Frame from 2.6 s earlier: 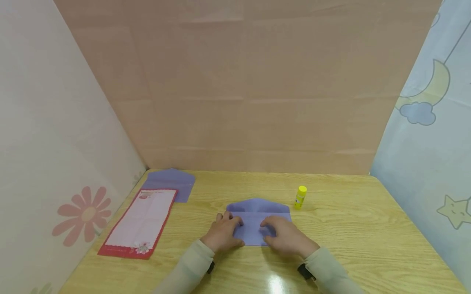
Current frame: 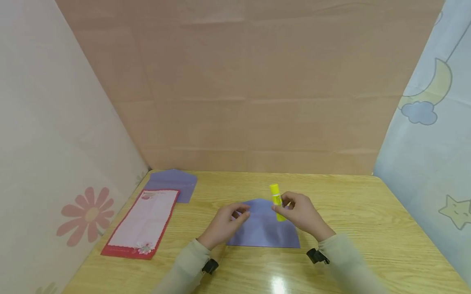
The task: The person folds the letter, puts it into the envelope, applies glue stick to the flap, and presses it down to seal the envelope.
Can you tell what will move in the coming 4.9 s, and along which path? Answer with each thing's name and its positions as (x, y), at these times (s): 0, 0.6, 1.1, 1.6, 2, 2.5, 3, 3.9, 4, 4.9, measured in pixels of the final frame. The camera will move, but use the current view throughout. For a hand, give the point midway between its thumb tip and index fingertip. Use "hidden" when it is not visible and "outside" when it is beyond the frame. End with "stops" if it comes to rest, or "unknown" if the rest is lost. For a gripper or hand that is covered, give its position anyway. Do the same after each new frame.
yellow glue stick: (278, 205) (257, 223) (257, 222) (256, 222) (257, 222) (256, 220) (257, 219) stops
yellow glue stick cap: (274, 189) (249, 205) (249, 205) (250, 205) (251, 204) (250, 203) (250, 202) (246, 201) stops
left hand: (255, 213) (256, 210) (256, 211) (256, 210) (257, 209) (257, 208) (257, 207) (253, 201) (253, 201) (250, 199)
right hand: (278, 210) (256, 229) (257, 229) (257, 230) (257, 229) (257, 228) (258, 227) (252, 224) stops

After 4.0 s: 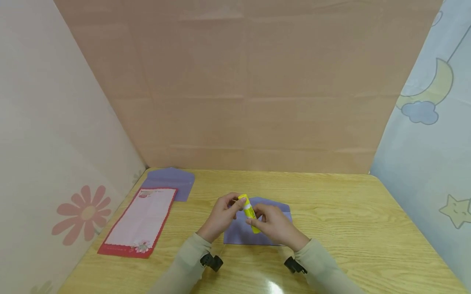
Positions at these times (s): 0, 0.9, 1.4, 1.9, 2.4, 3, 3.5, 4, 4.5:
yellow glue stick: (251, 216) (253, 215) (253, 215) (252, 215) (252, 216) (257, 219) (242, 203) (229, 207) (237, 209)
yellow glue stick cap: (244, 199) (244, 197) (242, 197) (240, 196) (237, 196) (232, 221) (241, 248) (240, 253) (241, 255)
left hand: (251, 200) (247, 198) (245, 198) (243, 198) (239, 197) (239, 230) (245, 259) (244, 264) (243, 266)
right hand: (250, 223) (253, 221) (253, 223) (253, 224) (253, 224) (259, 219) (243, 206) (228, 210) (236, 214)

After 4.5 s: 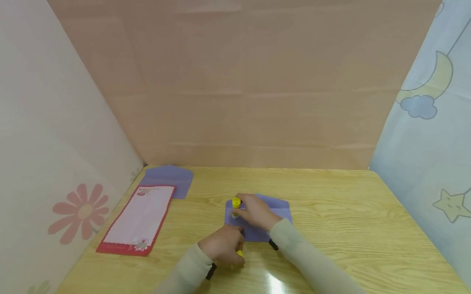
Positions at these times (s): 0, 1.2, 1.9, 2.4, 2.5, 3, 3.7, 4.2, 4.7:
yellow glue stick: (236, 207) (274, 208) (289, 205) (292, 196) (292, 194) (278, 194) (263, 208) (258, 212) (258, 212)
yellow glue stick cap: (241, 253) (241, 253) (239, 252) (240, 254) (241, 251) (247, 225) (242, 200) (244, 199) (245, 203)
left hand: (243, 264) (244, 263) (243, 263) (243, 264) (245, 262) (253, 232) (244, 200) (247, 201) (248, 204)
right hand: (236, 211) (276, 212) (292, 207) (296, 196) (296, 195) (289, 202) (266, 210) (260, 216) (260, 216)

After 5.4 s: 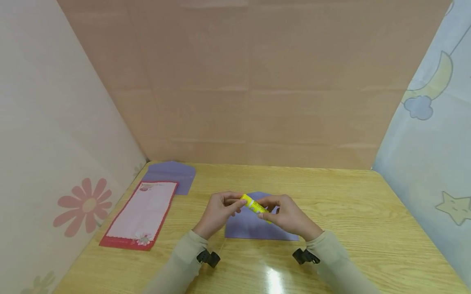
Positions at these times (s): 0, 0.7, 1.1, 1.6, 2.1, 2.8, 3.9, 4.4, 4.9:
yellow glue stick: (257, 207) (272, 208) (295, 195) (307, 194) stops
yellow glue stick cap: (247, 199) (271, 196) (296, 183) (309, 186) stops
left hand: (249, 201) (251, 209) (244, 212) (244, 216) (245, 224) (249, 228) (255, 230) stops
right hand: (260, 213) (273, 212) (297, 197) (310, 198) (311, 218) (297, 216) (294, 216) (291, 216) (298, 216)

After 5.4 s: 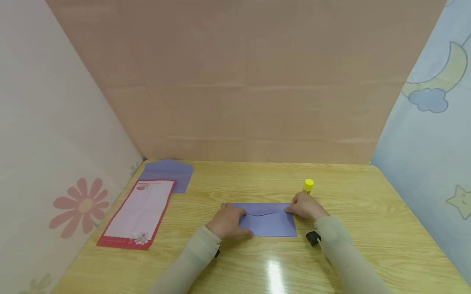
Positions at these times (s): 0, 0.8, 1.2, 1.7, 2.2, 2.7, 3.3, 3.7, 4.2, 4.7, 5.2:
purple envelope: (261, 219) (260, 219) (259, 220) (259, 221) (257, 221) (258, 220) (257, 222) (257, 222) (255, 223) (277, 216) (278, 218)
left hand: (252, 228) (252, 229) (251, 230) (251, 231) (251, 229) (249, 230) (240, 231) stops
right hand: (294, 215) (274, 216) (271, 216) (277, 216) (262, 219) (269, 216) (254, 217) (257, 218) (245, 216) (239, 211) (238, 211)

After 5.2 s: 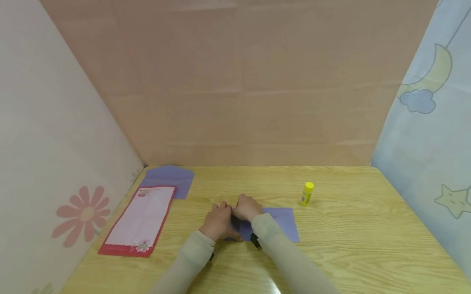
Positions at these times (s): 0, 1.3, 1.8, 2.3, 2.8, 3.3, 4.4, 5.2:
purple envelope: (280, 220) (261, 224) (262, 224) (261, 224) (261, 225) (259, 224) (256, 193) (255, 182)
left hand: (240, 231) (240, 233) (242, 229) (243, 231) (243, 231) (244, 247) (249, 228) (253, 232)
right hand: (239, 214) (285, 218) (284, 218) (275, 219) (286, 219) (280, 232) (264, 208) (262, 194)

